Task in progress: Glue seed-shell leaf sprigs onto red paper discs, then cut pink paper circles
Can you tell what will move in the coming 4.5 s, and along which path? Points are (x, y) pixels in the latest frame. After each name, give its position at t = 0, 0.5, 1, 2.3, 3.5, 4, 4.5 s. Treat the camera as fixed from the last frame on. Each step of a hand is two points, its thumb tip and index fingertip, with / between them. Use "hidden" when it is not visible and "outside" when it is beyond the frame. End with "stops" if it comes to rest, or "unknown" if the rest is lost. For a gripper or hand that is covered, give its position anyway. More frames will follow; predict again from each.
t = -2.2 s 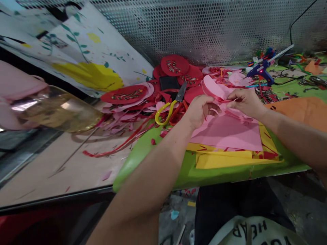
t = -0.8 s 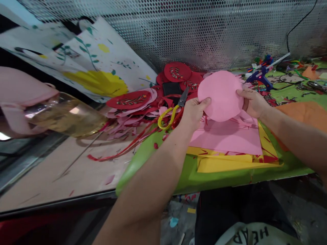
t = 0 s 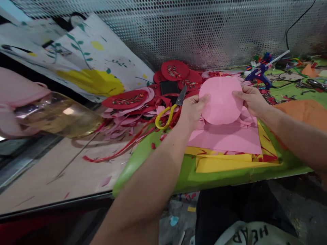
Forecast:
pink paper circle: (221, 100) (219, 100) (213, 97) (219, 93) (225, 101) (223, 101) (227, 87)
pink paper circle: hidden hidden hidden hidden (200, 94) (200, 92) (207, 92)
left hand: (213, 95)/(209, 101) (208, 91)/(203, 101) (200, 87)/(195, 98) unknown
right hand: (230, 93)/(233, 92) (230, 94)/(233, 94) (228, 96)/(233, 98) (232, 90)/(239, 93) (237, 97)/(237, 90) (235, 99)/(233, 99) (237, 93)/(236, 80)

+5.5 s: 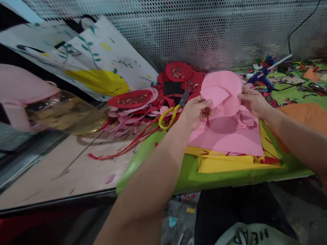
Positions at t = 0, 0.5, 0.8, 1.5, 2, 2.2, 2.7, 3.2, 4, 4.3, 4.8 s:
pink paper circle: (215, 97) (216, 97) (212, 95) (223, 102) (224, 100) (224, 100) (222, 100) (223, 100) (220, 103) (218, 99) (222, 97)
left hand: (216, 102)/(208, 101) (217, 101)/(209, 102) (216, 101)/(211, 97) (224, 103)/(215, 108) (212, 87)/(217, 103) (213, 88)/(221, 105) (211, 87)/(225, 106) (210, 87)/(226, 107) (224, 106)/(218, 106) (224, 103)/(217, 104) (219, 94)/(214, 104)
right hand: (236, 96)/(240, 95) (240, 92)/(245, 91) (243, 91)/(246, 91) (231, 100)/(230, 103) (233, 99)/(234, 101) (233, 99)/(233, 101) (232, 100)/(232, 101) (232, 100)/(233, 103) (233, 93)/(231, 101) (228, 106)/(230, 105) (228, 104)/(235, 104)

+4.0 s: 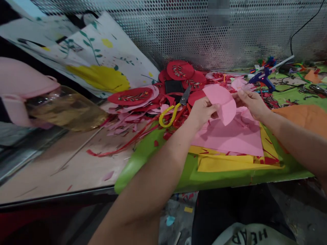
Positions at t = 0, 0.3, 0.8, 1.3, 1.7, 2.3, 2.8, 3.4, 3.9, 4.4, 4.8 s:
pink paper circle: hidden hidden hidden hidden hidden hidden hidden (230, 102) (233, 100) (237, 81) (243, 80)
pink paper circle: (221, 102) (219, 98) (223, 97) (219, 99) (221, 99) (222, 98) (221, 96) (194, 89) (196, 95) (200, 94) (209, 97)
left hand: (225, 105)/(219, 105) (225, 102)/(218, 104) (220, 93)/(214, 103) (224, 95)/(219, 104) (223, 105)/(220, 102) (221, 106)/(221, 98) (219, 103)/(218, 98) (198, 96)/(193, 89) (198, 96)/(195, 92) (202, 96)/(198, 89) (209, 100)/(206, 94)
right hand: (235, 92)/(232, 101) (229, 105)/(231, 105) (229, 103)/(236, 104) (225, 111)/(231, 111) (232, 100)/(235, 104) (236, 86)/(244, 94) (238, 85)/(244, 94) (232, 110)/(230, 102) (230, 111)/(230, 106) (252, 80)/(250, 86) (256, 77)/(256, 81)

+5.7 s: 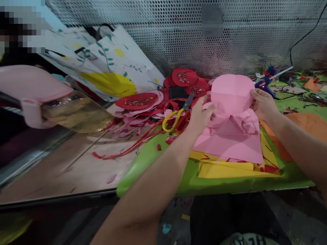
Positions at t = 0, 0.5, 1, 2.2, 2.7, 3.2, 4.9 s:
pink paper circle: (232, 95) (227, 101) (225, 99) (226, 108) (223, 103) (224, 100) hidden
pink paper circle: (217, 121) hidden hidden hidden hidden hidden (215, 104)
left hand: (215, 103)/(212, 96) (216, 103)/(216, 107) (216, 99)/(209, 111) (217, 101)/(217, 102) (211, 98)/(213, 97) (213, 99)/(213, 98) (210, 106)/(212, 107)
right hand: (249, 89)/(250, 92) (239, 98)/(243, 96) (238, 101)/(240, 98) (238, 103)/(240, 106) (236, 105)/(236, 96) (236, 106)/(236, 92) unknown

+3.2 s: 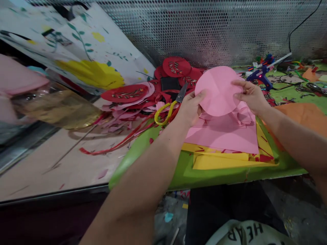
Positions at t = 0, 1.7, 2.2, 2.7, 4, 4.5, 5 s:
pink paper circle: (219, 91) hidden (237, 79) (236, 93) hidden hidden hidden
pink paper circle: hidden (210, 96) (210, 90) (212, 95) (221, 102) (220, 99) (220, 98)
left hand: (207, 90)/(208, 90) (205, 98)/(207, 99) (202, 88)/(205, 86) (202, 93)/(202, 90) (206, 95)/(204, 96) (211, 100)/(205, 81) (210, 95)/(208, 89)

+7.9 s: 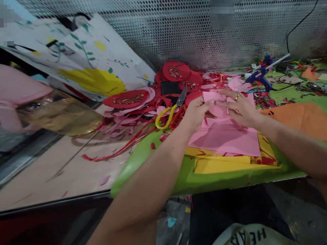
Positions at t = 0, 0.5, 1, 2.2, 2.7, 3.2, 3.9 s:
pink paper circle: hidden hidden hidden (230, 103) (230, 103) (230, 93) (217, 98)
pink paper circle: (217, 103) (223, 103) (225, 101) (246, 84) (245, 87) (250, 83) (244, 84)
yellow-handled scissors: (171, 110) (171, 110) (171, 110) (170, 101) (176, 93) (180, 106) (169, 116)
left hand: (218, 98)/(217, 101) (225, 103)/(222, 103) (230, 111)/(226, 95) (181, 109)/(168, 93) (182, 103)/(180, 95) (188, 111)/(182, 103) (215, 97)/(215, 94)
right hand: (229, 108)/(215, 105) (221, 101)/(228, 102) (220, 101)/(224, 103) (237, 83)/(242, 88) (242, 90)/(244, 89) (243, 86)/(245, 85) (235, 88)/(238, 89)

